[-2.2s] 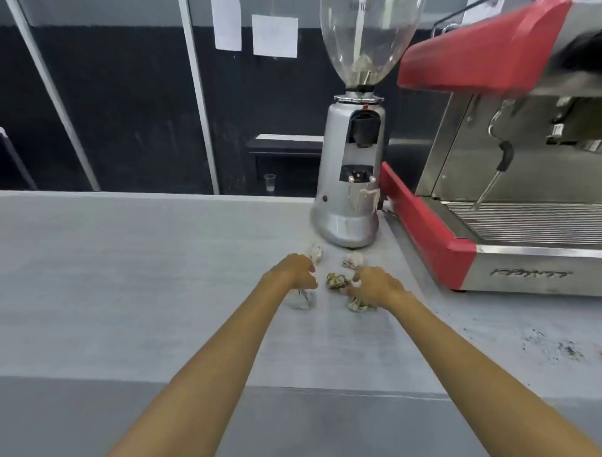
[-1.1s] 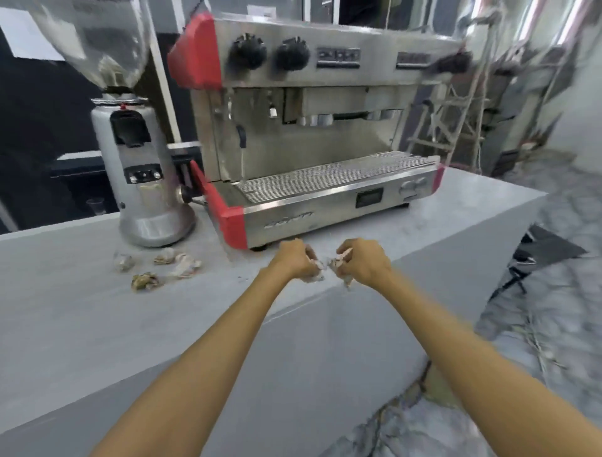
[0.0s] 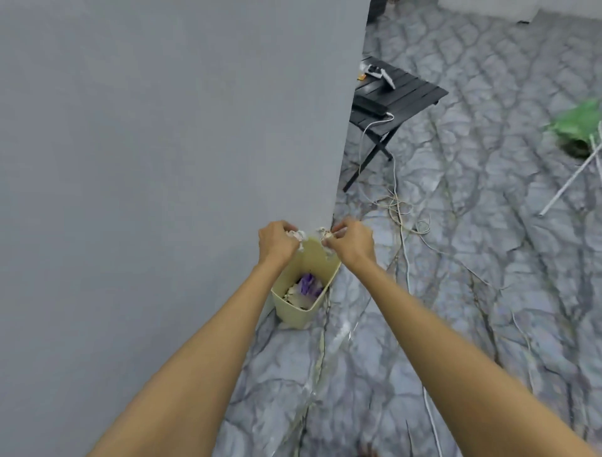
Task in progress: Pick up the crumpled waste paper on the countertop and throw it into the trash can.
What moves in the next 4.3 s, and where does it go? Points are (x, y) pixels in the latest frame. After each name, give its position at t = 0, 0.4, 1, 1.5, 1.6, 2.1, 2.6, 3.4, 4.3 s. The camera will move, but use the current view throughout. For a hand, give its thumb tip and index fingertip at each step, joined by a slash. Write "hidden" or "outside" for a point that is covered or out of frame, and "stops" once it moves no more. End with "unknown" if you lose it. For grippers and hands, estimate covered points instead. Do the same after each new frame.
crumpled whitish paper ball: (297, 237) (307, 267) hidden hidden hidden hidden hidden hidden hidden
crumpled stained paper ball: (325, 236) (323, 266) hidden hidden hidden hidden hidden hidden hidden
left hand: (293, 239)/(295, 230) (302, 226)/(303, 215) outside unknown
right hand: (322, 238)/(334, 230) (328, 222)/(335, 218) outside unknown

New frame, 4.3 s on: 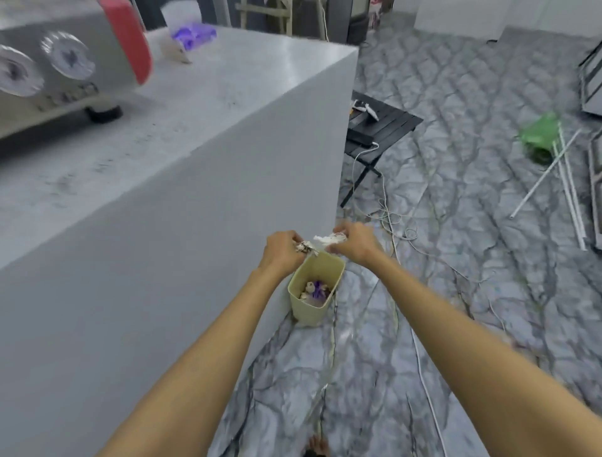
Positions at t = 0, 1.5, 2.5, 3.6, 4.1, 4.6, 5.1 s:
small crumpled white paper ball: hidden hidden hidden hidden outside (326, 254) (322, 254)
small crumpled stained paper ball: hidden hidden hidden hidden outside (362, 248) (328, 249)
left hand: (303, 253)/(302, 246) (5, 149)/outside unknown
right hand: (325, 249)/(335, 232) (34, 114)/(43, 116) unknown

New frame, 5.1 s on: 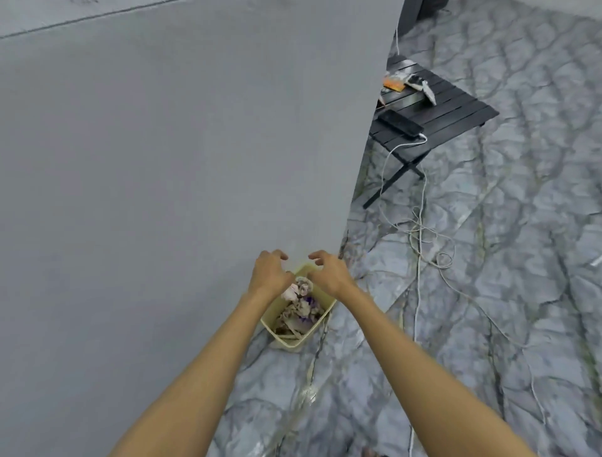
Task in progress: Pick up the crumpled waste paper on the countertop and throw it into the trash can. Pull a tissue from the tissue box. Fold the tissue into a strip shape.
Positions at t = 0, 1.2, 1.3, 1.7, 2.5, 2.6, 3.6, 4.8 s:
left hand: (290, 273)/(286, 257) outside outside outside outside outside unknown
right hand: (310, 272)/(311, 255) outside outside outside outside outside unknown

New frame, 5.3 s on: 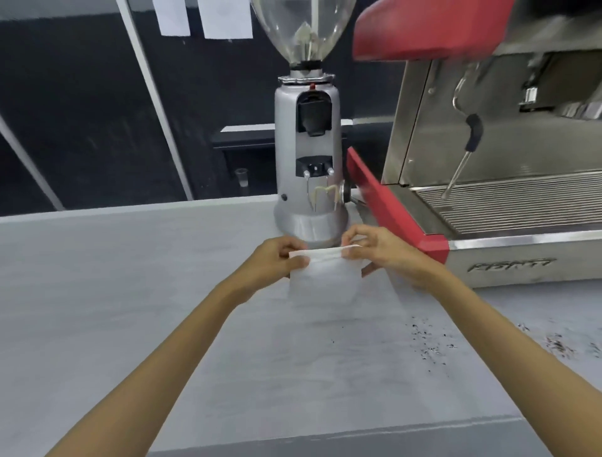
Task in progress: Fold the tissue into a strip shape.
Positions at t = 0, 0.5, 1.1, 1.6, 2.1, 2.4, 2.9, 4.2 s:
white tissue: (325, 273) (335, 260) (330, 251) (334, 253) (326, 262) (328, 258) (315, 257) (313, 237)
left hand: (309, 256)/(312, 252) (320, 226)/(331, 224) (313, 225)/(319, 225) (312, 231)/(315, 232) (309, 238)/(316, 225) (303, 235)/(305, 233) (298, 241)/(301, 229) (297, 231)/(309, 227)
right hand: (338, 251)/(341, 248) (350, 232)/(348, 221) (347, 223)/(347, 224) (343, 237)/(347, 232) (340, 241)/(337, 233) (337, 240)/(340, 235) (330, 244)/(328, 234) (331, 240)/(334, 235)

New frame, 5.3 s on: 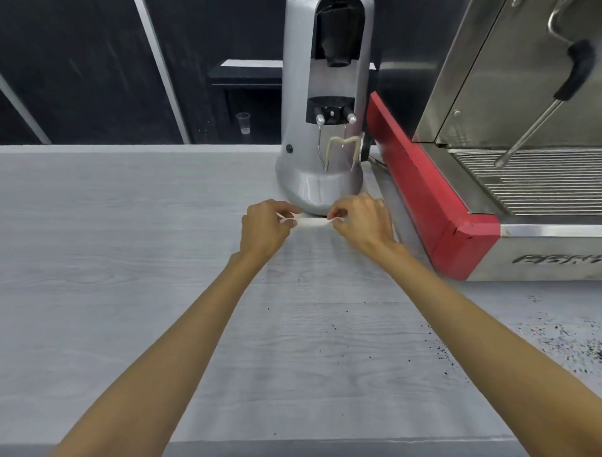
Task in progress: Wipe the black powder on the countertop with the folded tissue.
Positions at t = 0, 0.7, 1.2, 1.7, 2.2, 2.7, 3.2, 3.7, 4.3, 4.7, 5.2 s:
white tissue: (311, 221) (315, 284) (252, 233) (328, 305) (346, 246) (365, 331) (262, 275) (349, 350) (273, 387) (372, 355) (361, 282)
left hand: (294, 218)/(298, 210) (292, 274)/(303, 277) (226, 230)/(238, 228) (301, 317)/(312, 316) (320, 239)/(333, 238) (333, 317)/(352, 319) (228, 283)/(246, 278) (319, 355)/(331, 340) (250, 424)/(257, 403) (351, 380)/(359, 364) (336, 280)/(345, 276)
right hand: (339, 216)/(329, 213) (345, 289)/(334, 284) (275, 221)/(264, 225) (351, 293)/(343, 295) (375, 241)/(363, 238) (395, 330)/(384, 329) (289, 256)/(276, 263) (367, 325)/(358, 330) (288, 350)/(278, 357) (385, 322)/(373, 327) (398, 273)/(384, 276)

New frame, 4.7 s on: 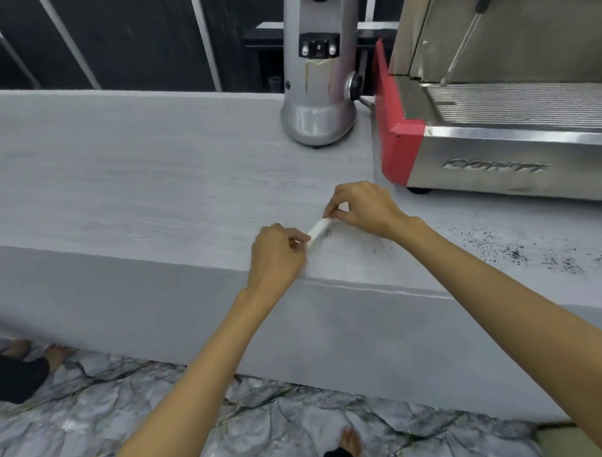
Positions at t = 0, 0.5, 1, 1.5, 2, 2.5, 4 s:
white tissue: (318, 231) (326, 190) (389, 205) (395, 206) (378, 211) (357, 238) (459, 216)
left hand: (296, 241)/(306, 235) (307, 188)/(316, 187) (362, 200)/(375, 198) (368, 194)/(382, 198) (359, 198)/(368, 199) (336, 230)/(347, 229) (439, 219)/(440, 209)
right hand: (332, 210)/(324, 215) (356, 182)/(347, 188) (417, 218)/(408, 212) (427, 206)/(409, 204) (405, 204)/(393, 204) (382, 233)/(374, 233) (485, 205)/(474, 203)

